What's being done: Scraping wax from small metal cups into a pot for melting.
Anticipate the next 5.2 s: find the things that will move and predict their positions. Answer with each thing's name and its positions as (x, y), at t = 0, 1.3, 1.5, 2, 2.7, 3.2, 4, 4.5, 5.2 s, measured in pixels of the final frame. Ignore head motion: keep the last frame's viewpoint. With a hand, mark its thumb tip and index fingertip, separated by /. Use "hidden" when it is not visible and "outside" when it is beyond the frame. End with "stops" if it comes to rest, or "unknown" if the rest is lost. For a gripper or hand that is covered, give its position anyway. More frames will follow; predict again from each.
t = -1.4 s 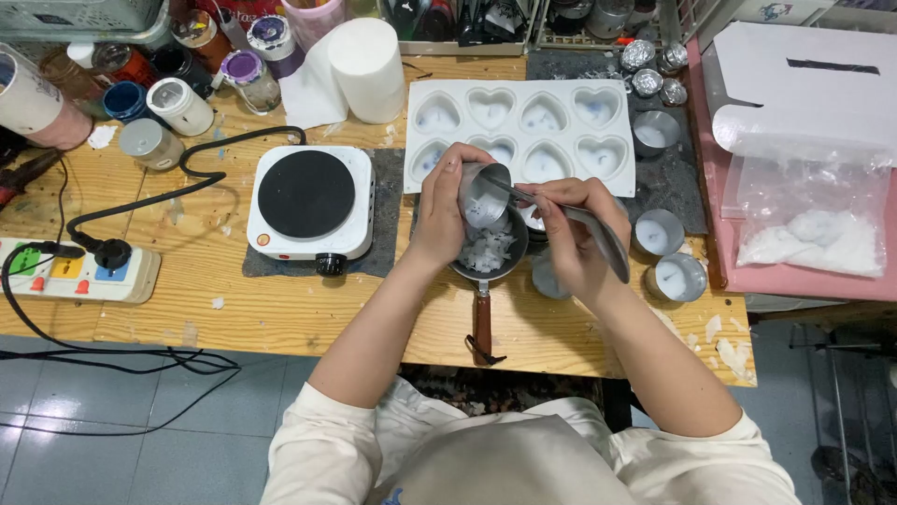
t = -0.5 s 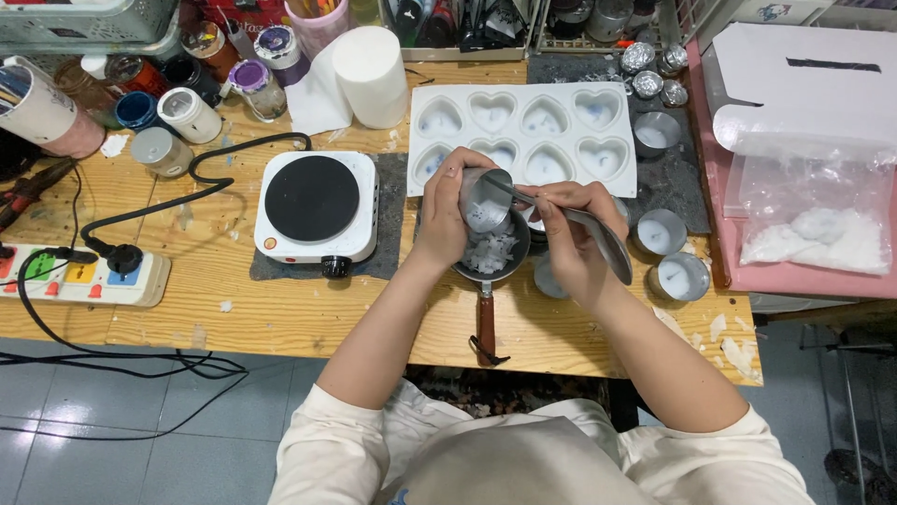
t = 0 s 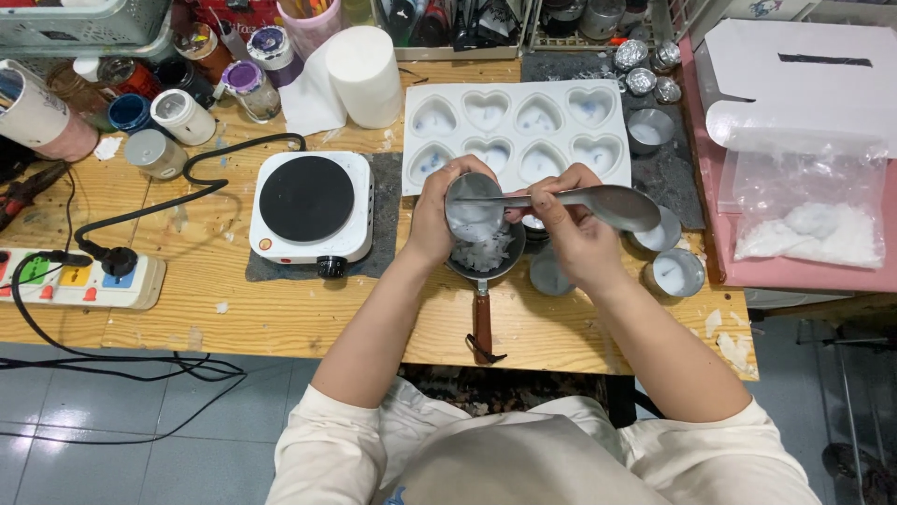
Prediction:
small metal cup: (474, 206) (487, 188) (485, 188) (493, 179) (482, 189) (485, 193) (480, 191) stops
metal spoon: (572, 201) (580, 218) (563, 227) (562, 230) (543, 248) (567, 216) (580, 220) (564, 213) (563, 233)
left hand: (451, 164)/(487, 189) (456, 162)/(494, 158) (448, 157)/(479, 158) (453, 155)/(487, 148) (448, 159)/(488, 157) stops
right hand: (539, 197)/(544, 199) (550, 203)/(549, 196) (539, 212)/(537, 202) (536, 215)/(540, 204) (523, 230)/(521, 214) (535, 198)/(544, 200) (553, 207)/(566, 203) (533, 202)/(541, 198) (535, 210)/(538, 208)

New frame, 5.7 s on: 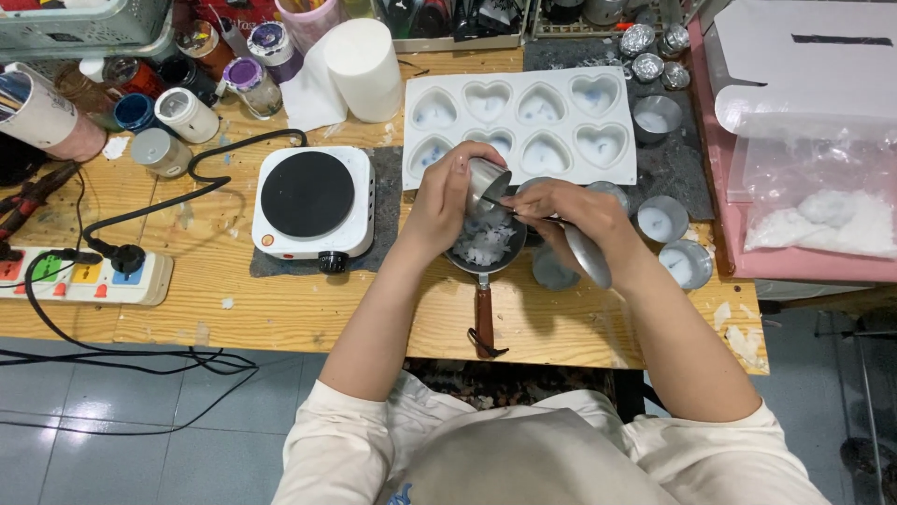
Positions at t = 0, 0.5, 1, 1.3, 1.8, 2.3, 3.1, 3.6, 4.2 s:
small metal cup: (486, 185) (488, 186) (483, 191) (484, 190) (481, 188) (486, 184) (465, 169) (457, 159) (436, 165)
metal spoon: (562, 229) (572, 237) (577, 231) (574, 227) (566, 237) (565, 218) (610, 177) (532, 166) (456, 173)
left hand: (462, 156)/(496, 163) (471, 159)/(498, 166) (454, 149)/(495, 165) (455, 150)/(496, 165) (454, 149)/(494, 164) (458, 150)/(496, 164) (424, 140)/(466, 138) (413, 139)/(455, 125) (395, 149)/(435, 142)
right hand: (530, 222)/(526, 210) (535, 234)/(530, 219) (535, 218)/(535, 209) (535, 211)/(534, 204) (530, 234)/(526, 221) (541, 205)/(535, 194) (617, 157)/(605, 167) (552, 174)/(551, 161) (493, 170)/(485, 156)

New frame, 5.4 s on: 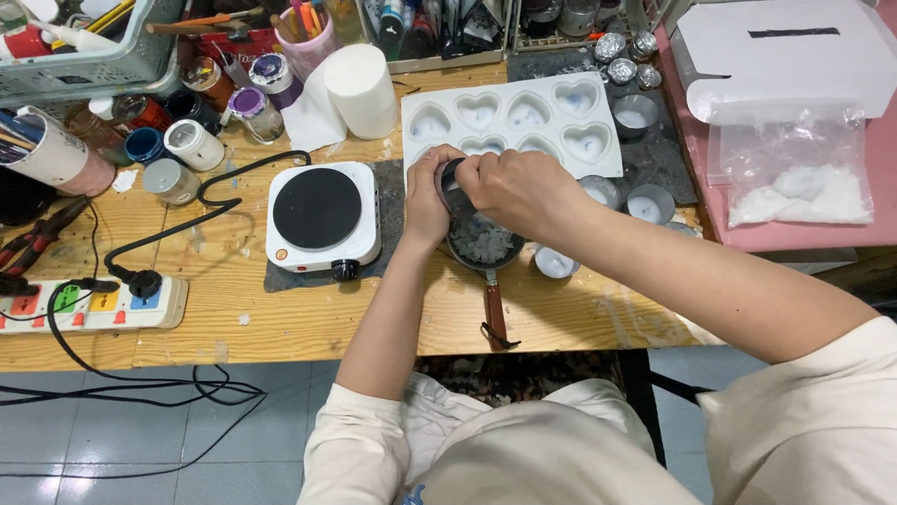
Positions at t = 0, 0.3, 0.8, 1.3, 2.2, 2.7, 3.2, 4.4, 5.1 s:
metal spoon: (457, 187) (465, 159) (459, 165) (466, 178) (462, 161) (462, 187) (466, 157) (462, 171) (475, 159)
left hand: (430, 152)/(466, 169) (422, 144)/(463, 156) (425, 158)/(456, 164) (444, 155)/(471, 174) (432, 149)/(464, 164) (434, 151)/(465, 169) (428, 139)/(464, 140) (441, 153)/(472, 164) (431, 151)/(466, 166)
right hand: (497, 182)/(490, 170) (512, 162)/(505, 143) (491, 168)/(493, 164) (504, 172)/(504, 168) (496, 163)/(499, 161) (507, 181)/(510, 176) (517, 166)/(512, 149) (501, 158)/(502, 152) (522, 144)/(523, 141)

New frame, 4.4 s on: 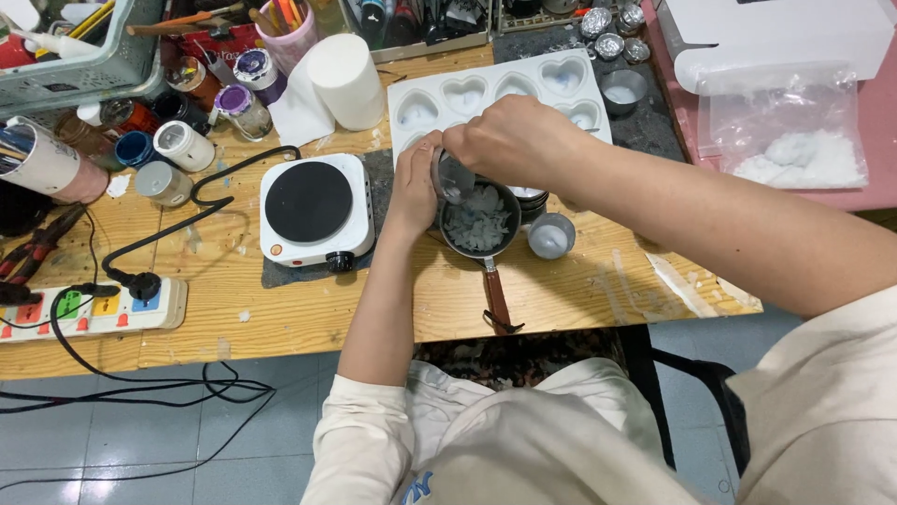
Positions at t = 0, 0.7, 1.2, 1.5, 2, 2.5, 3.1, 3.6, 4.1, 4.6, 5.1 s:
small metal cup: (451, 174) (446, 166) (434, 141) (417, 139) (426, 165) (440, 176) (438, 157) (443, 169) (439, 170) (443, 157) (457, 172)
metal spoon: (444, 157) (456, 143) (440, 132) (427, 131) (427, 151) (438, 171) (442, 137) (441, 151) (443, 176) (448, 138) (483, 154)
left hand: (423, 140)/(456, 150) (411, 138)/(449, 152) (404, 133)/(428, 118) (374, 140)/(400, 120) (392, 141)/(425, 142) (420, 135)/(446, 148) (404, 139)/(439, 133) (412, 142)/(448, 147) (408, 136)/(447, 147) (406, 138)/(447, 134) (432, 147)/(466, 144)
right hand: (482, 142)/(483, 136) (502, 126)/(502, 122) (470, 135)/(477, 125) (463, 138)/(465, 132) (467, 148)/(470, 150) (481, 152)/(488, 148) (480, 143)/(486, 142) (479, 142)/(482, 140) (486, 156)/(480, 149) (485, 141)/(488, 140) (509, 167)/(519, 164)

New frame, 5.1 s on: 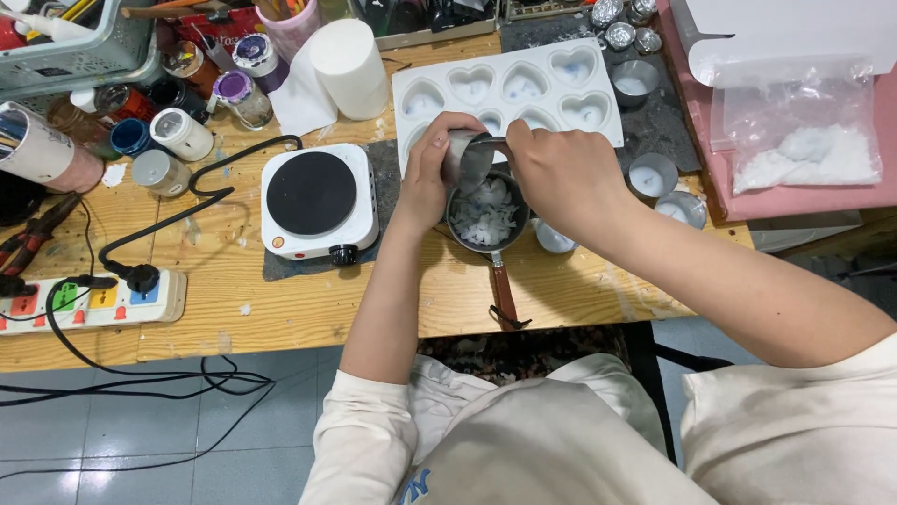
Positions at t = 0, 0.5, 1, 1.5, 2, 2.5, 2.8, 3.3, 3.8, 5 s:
small metal cup: (467, 160) (490, 184) (467, 170) (477, 165) (485, 156) (469, 159) (480, 160) (471, 158) (480, 165) (491, 188)
metal spoon: (493, 142) (509, 178) (522, 179) (501, 171) (511, 148) (518, 162) (506, 170) (550, 172) (624, 171) (606, 207)
left hand: (441, 133)/(476, 131) (490, 182)/(506, 157) (438, 140)/(473, 145) (455, 135)/(481, 143) (466, 139)/(488, 129) (441, 139)/(472, 130) (454, 144)/(485, 135) (443, 139)/(482, 128) (447, 129)/(485, 134) (472, 148)/(506, 159)
right hand: (521, 155)/(531, 151) (534, 189)/(535, 172) (551, 190)/(528, 161) (531, 177)/(531, 166) (524, 161)/(537, 161) (540, 173)/(537, 169) (522, 189)/(512, 134) (572, 190)/(563, 150) (616, 165)/(591, 168) (625, 200)/(600, 195)

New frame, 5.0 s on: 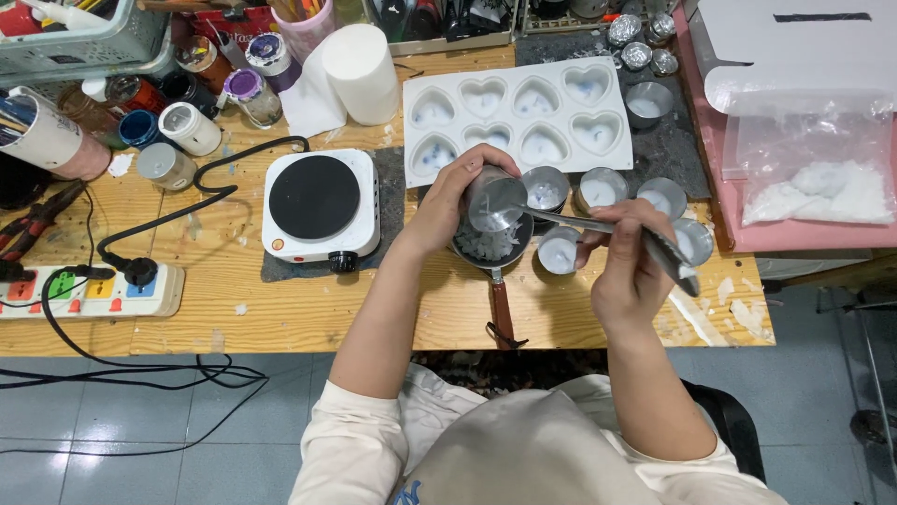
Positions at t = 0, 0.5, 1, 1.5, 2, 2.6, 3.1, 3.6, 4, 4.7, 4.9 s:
small metal cup: (495, 201) (488, 197) (494, 201) (476, 183) (475, 158) (455, 144) (465, 149) (462, 152) (445, 149) (439, 163) (445, 160)
metal spoon: (610, 229) (582, 223) (580, 239) (602, 219) (547, 175) (491, 146) (494, 155) (479, 158) (458, 155) (447, 158) (453, 153)
left hand: (478, 160)/(511, 173) (478, 167)/(507, 182) (488, 179)/(509, 184) (451, 145)/(489, 155) (436, 128)/(479, 126) (411, 121)/(454, 110) (423, 128)/(462, 115) (418, 142)/(463, 116) (403, 152)/(438, 117) (390, 131)/(449, 135) (394, 134)/(446, 128)
right hand: (629, 223)/(604, 216) (582, 211)/(564, 216) (569, 227)/(562, 226) (622, 207)/(599, 210) (564, 191)/(566, 168) (519, 158)/(519, 136) (520, 167)/(523, 145) (516, 172)/(510, 159) (503, 178)/(498, 159) (500, 179)/(495, 169) (503, 173)/(499, 155)

